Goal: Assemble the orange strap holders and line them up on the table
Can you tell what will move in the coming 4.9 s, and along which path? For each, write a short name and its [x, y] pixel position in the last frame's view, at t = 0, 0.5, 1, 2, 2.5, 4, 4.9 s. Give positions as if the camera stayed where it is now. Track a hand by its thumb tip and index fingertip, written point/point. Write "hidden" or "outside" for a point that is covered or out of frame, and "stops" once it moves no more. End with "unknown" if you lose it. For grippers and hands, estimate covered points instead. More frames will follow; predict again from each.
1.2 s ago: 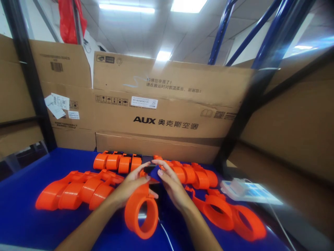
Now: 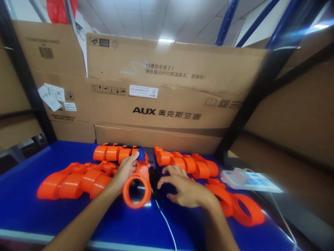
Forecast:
orange strap holder: [138, 183] [138, 182] [138, 184] [147, 186] [152, 176] [151, 162] hidden
blue side plate: hidden hidden [171, 171] [157, 158] [160, 164] [164, 164] hidden
left hand: [139, 152]/[146, 155] [139, 152]/[146, 155] [139, 152]/[148, 156] [140, 158]/[147, 153] [142, 163]/[140, 149] [151, 177]/[144, 147] unknown
right hand: [171, 194]/[160, 187] [172, 187]/[168, 167] [176, 161]/[174, 157] [160, 163]/[161, 151] [156, 166]/[154, 154] [157, 170]/[162, 150] [173, 152]/[164, 150]

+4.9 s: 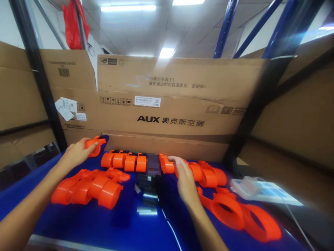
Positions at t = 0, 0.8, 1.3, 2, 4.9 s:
orange strap holder: [166, 165] [166, 165] [166, 164] [160, 159] [141, 174]
right hand: [178, 160]/[169, 157] [174, 169]/[172, 152] [170, 172]/[166, 157] [163, 173]/[162, 152] [166, 163]/[165, 167]

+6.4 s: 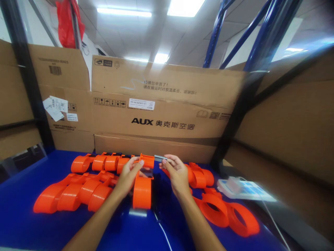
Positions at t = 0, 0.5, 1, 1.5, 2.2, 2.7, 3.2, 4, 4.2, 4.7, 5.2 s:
orange strap holder: [142, 185] [143, 185] [146, 186] [144, 184] [134, 175] [136, 178] [143, 185] [146, 193] [144, 190] stops
small metal blade: [160, 158] [159, 158] [155, 157] [151, 157] [134, 149] [137, 151] [144, 157] hidden hidden hidden hidden
black plastic clip: hidden hidden hidden hidden hidden hidden [159, 162] [148, 163] [146, 161] stops
left hand: [143, 161]/[145, 160] [143, 160]/[145, 160] [145, 161]/[146, 160] [144, 161]/[145, 158] [132, 154]/[132, 155] [134, 155]/[134, 156] [143, 161]/[143, 158] [152, 173]/[150, 164] [148, 168]/[146, 163] [147, 166]/[145, 163] [147, 166]/[144, 161]
right hand: [163, 159]/[165, 156] [163, 160]/[165, 156] [162, 160]/[163, 156] [158, 163]/[155, 159] [148, 195]/[148, 190] [146, 206]/[146, 199] [162, 165]/[161, 159] [155, 169]/[151, 158] [160, 165]/[156, 158] [159, 185]/[157, 177] [157, 169]/[157, 163]

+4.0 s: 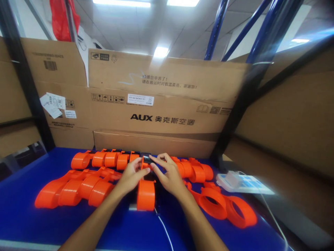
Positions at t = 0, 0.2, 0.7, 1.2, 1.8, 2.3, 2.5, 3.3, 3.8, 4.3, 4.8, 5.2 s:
orange strap holder: [146, 188] [143, 185] [142, 184] [142, 184] [143, 184] [143, 184] [144, 186] [143, 186] [146, 192] [143, 190] [139, 179] [137, 177]
blue side plate: hidden hidden hidden [159, 163] [155, 161] [154, 165] [153, 167] [152, 165] [154, 162] [147, 163] [133, 153] [131, 152]
left hand: [152, 168]/[150, 160] [148, 164]/[146, 159] [147, 162]/[145, 159] [147, 162]/[144, 157] [147, 161]/[144, 157] [147, 162]/[144, 159] [148, 164]/[145, 160] [147, 161]/[145, 157] [152, 169]/[151, 156] [152, 167]/[154, 161] [135, 153]/[144, 156] [133, 152]/[141, 154]
right hand: [154, 164]/[150, 154] [160, 160]/[156, 154] [159, 181]/[157, 172] [156, 165]/[156, 159] [157, 161]/[155, 151] [156, 165]/[156, 164] [156, 167]/[158, 171] [153, 167]/[155, 170] [158, 160]/[155, 155] [152, 163]/[156, 162] [163, 165]/[163, 168] [171, 179]/[174, 178]

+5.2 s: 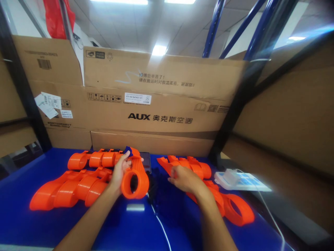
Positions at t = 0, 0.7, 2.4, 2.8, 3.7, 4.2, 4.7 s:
orange strap holder: [135, 176] [136, 178] [135, 193] [150, 188] [146, 170] [140, 166] [154, 172]
blue side plate: [128, 151] [130, 151] [137, 162] [143, 165] hidden hidden hidden
blue side plate: hidden hidden [158, 160] [158, 156] [154, 164] [150, 169] [154, 157]
left hand: [130, 151]/[138, 153] [133, 152]/[142, 154] [140, 162]/[150, 160] [146, 166]/[146, 157] [141, 162]/[138, 150] [143, 163]/[137, 154] [143, 165]/[141, 149]
right hand: [170, 177]/[172, 177] [182, 183]/[180, 179] [165, 156]/[157, 148] [160, 161]/[158, 147] [149, 170]/[150, 154] [146, 176]/[149, 156] [156, 163]/[151, 159]

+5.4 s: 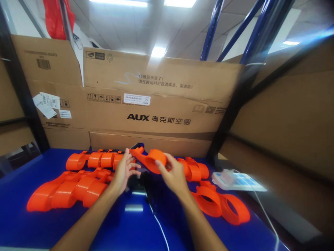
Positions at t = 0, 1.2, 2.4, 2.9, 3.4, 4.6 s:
orange strap holder: [151, 160] [159, 163] stops
orange strap holder: [173, 166] [173, 166] [173, 166] [170, 161] [170, 153] [128, 169]
left hand: [132, 151]/[138, 153] [172, 184]/[159, 180] unknown
right hand: [158, 161]/[158, 154] [160, 158]/[168, 158] [170, 164]/[175, 159] [175, 158]/[174, 154] [179, 154]/[177, 147] unknown

